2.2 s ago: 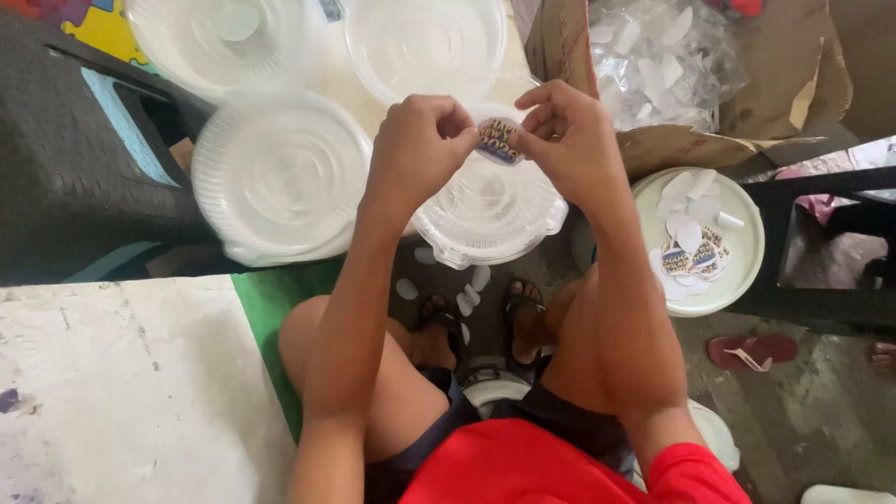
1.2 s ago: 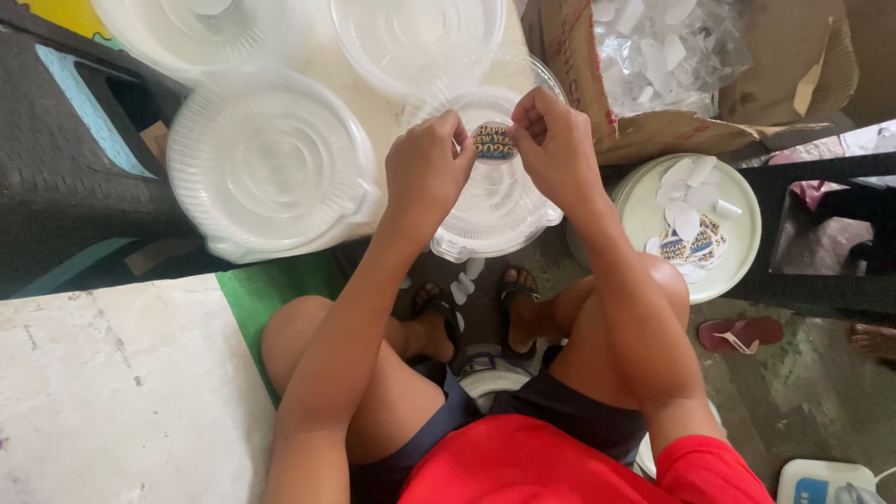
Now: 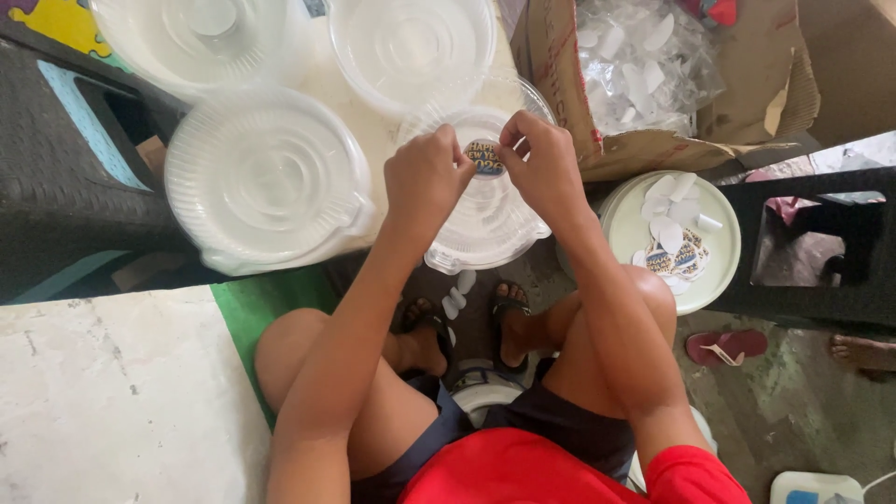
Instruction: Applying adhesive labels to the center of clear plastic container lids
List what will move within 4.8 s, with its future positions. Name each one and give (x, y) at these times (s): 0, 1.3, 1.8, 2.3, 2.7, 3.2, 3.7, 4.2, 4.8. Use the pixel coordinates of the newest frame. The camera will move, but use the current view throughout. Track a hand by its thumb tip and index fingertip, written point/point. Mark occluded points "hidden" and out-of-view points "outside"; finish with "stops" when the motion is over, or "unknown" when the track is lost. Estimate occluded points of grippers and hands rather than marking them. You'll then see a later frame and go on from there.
oval Happy New Year sticker: (484, 158) (475, 143) (467, 90) (486, 169) (498, 106) hidden hidden hidden hidden
clear plastic container lid: (479, 185) (476, 182) (459, 27) (450, 171) (495, 145) (421, 153) (279, 172) (272, 175) (266, 187)
left hand: (461, 159)/(452, 165) (436, 138)/(394, 141) (356, 87)/(341, 27) (348, 70)/outside (330, 72)/(340, 107) (315, 67)/(338, 75) (189, 91)/(188, 111) (165, 172)/(155, 150) (501, 270)/(509, 245)
right hand: (499, 150)/(505, 145) (520, 170)/(550, 149) (516, 97)/(583, 30) (573, 119)/(553, 53) (759, 74)/outside (565, 95)/(542, 79) (502, 124)/(498, 91) (528, 180)/(546, 152) (545, 172)/(552, 158)

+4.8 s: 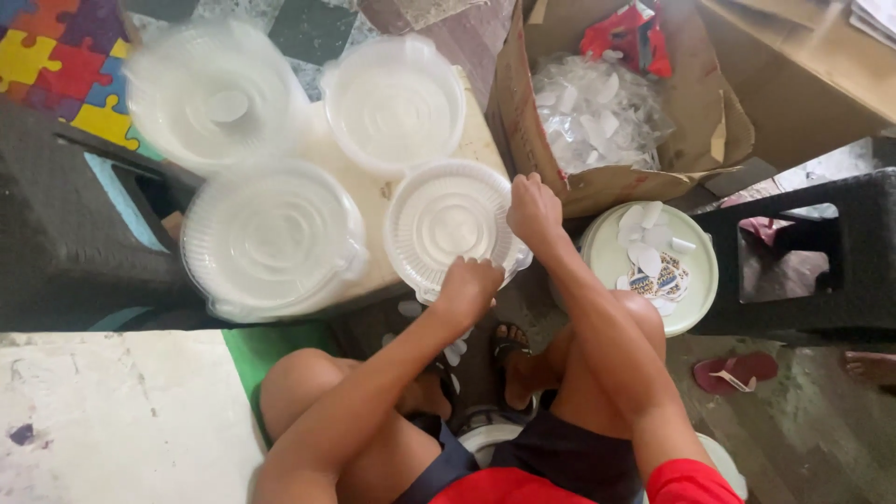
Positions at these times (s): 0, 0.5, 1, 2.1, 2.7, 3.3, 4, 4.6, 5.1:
clear plastic container lid: (454, 231) (452, 228) (452, 225) (453, 215) (459, 222) (454, 95) (537, 195) (446, 165) (582, 277)
left hand: (489, 302)/(493, 278) (489, 292)/(483, 284) (494, 276)/(491, 277) (492, 267)/(496, 257) (503, 264)/(521, 235) (390, 164)/(408, 130) (416, 205)/(441, 184) (408, 154)/(342, 95) (533, 294)/(538, 196)
right hand: (516, 209)/(521, 197) (520, 207)/(519, 198) (501, 202)/(515, 194) (511, 215)/(522, 217) (533, 215)/(528, 193) (504, 226)/(521, 192) (685, 144)/(610, 105) (538, 229)/(520, 154) (695, 295)/(625, 236)

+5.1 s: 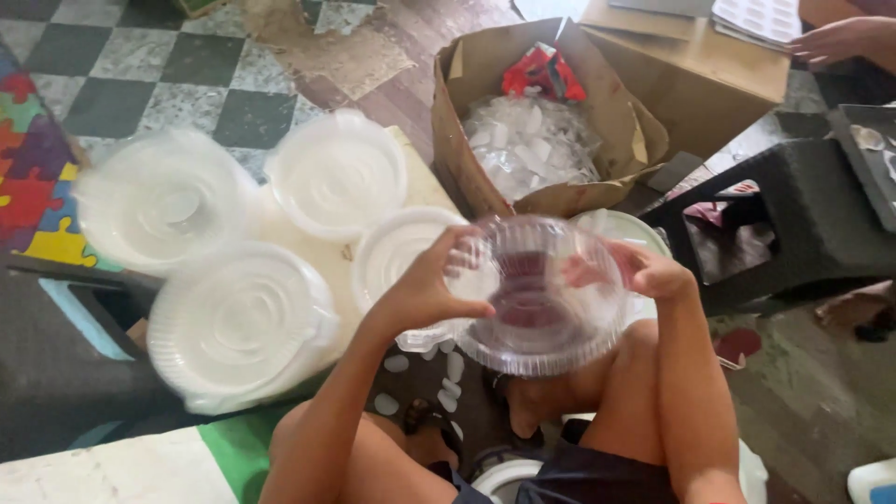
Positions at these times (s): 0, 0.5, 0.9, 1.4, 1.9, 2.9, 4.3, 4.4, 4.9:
clear plastic container lid: (536, 294) (566, 357) (570, 363) (590, 344) (454, 215) (346, 191) (424, 263) (426, 265) (427, 274)
oval Happy New Year sticker: hidden hidden hidden hidden (616, 268) (482, 182) (503, 208) (497, 207) (457, 207)
left hand: (494, 319)/(480, 230) (497, 344)/(511, 273) (505, 344)/(522, 277) (532, 327)/(545, 254) (420, 246)/(368, 194) (380, 251)/(381, 246) (473, 288)/(484, 254) (474, 296)/(485, 259) (443, 253)/(429, 241)
right hand: (642, 288)/(571, 248) (618, 280)/(619, 265) (606, 278)/(614, 272) (610, 268)/(620, 266) (614, 261)/(626, 261) (490, 169)/(479, 170) (507, 195)/(505, 204) (503, 193)/(502, 202) (470, 204)/(465, 208)

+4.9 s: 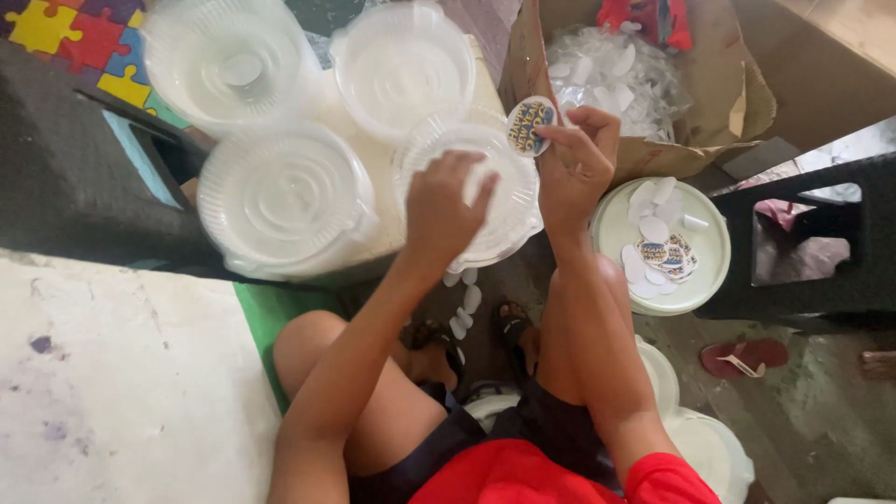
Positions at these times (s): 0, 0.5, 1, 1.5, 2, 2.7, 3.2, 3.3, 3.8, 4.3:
oval Happy New Year sticker: (531, 126) (466, 150) (478, 169) (466, 168) (449, 153) (439, 149) (439, 145) (439, 149) (433, 161) (441, 167)
left hand: (498, 177)/(486, 160) (444, 153)/(441, 142) (459, 164)/(466, 163) (464, 171)/(458, 176) (450, 158)/(447, 164) (433, 147)/(439, 147) (443, 155)/(440, 147) (438, 157)/(438, 150) (425, 159)/(438, 152) (432, 162)/(443, 150)
right hand: (545, 126)/(540, 128) (486, 169)/(478, 155) (497, 180)/(488, 167) (472, 182)/(481, 168) (457, 168)/(466, 137) (444, 165)/(457, 151) (444, 165)/(456, 150) (446, 168)/(454, 152) (440, 177)/(450, 161) (450, 176)/(451, 166)

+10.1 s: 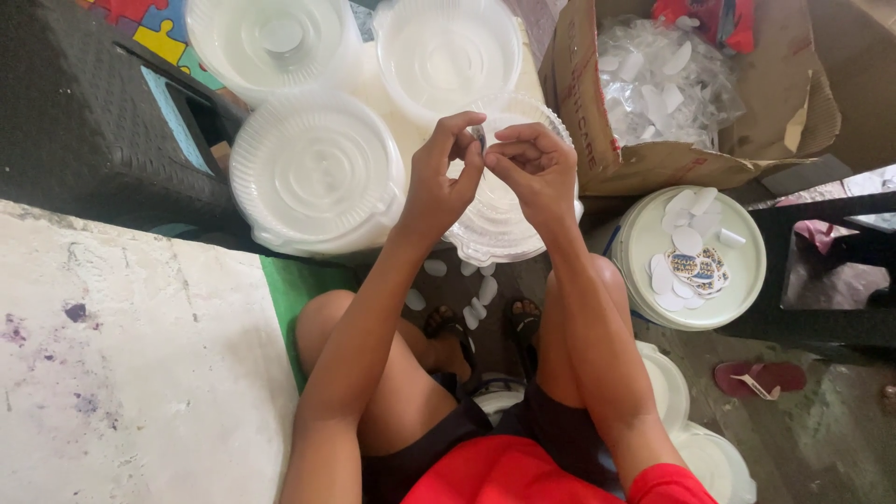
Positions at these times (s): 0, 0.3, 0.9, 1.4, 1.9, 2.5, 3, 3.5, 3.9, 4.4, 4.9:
oval Happy New Year sticker: (479, 139) (477, 140) (476, 137) (477, 138) (475, 138) (473, 136) (474, 135) (472, 142) (471, 142) (477, 145) (498, 146)
left hand: (474, 145)/(482, 116) (472, 144)/(480, 115) (470, 143)/(478, 115) (471, 142)/(479, 113) (467, 140)/(475, 113) (467, 142)/(464, 99) (468, 132)/(426, 82) (471, 137)/(466, 144) (475, 134)/(465, 146) (486, 140)/(477, 146) (495, 146)/(494, 145)
right hand: (483, 160)/(498, 137) (483, 156)/(496, 139) (481, 154)/(494, 138) (482, 152)/(495, 134) (482, 149)/(494, 138) (482, 158)/(496, 133) (479, 157)/(489, 140) (480, 161)/(482, 149) (484, 159)/(481, 153) (485, 162)/(485, 165) (492, 163)/(494, 167)

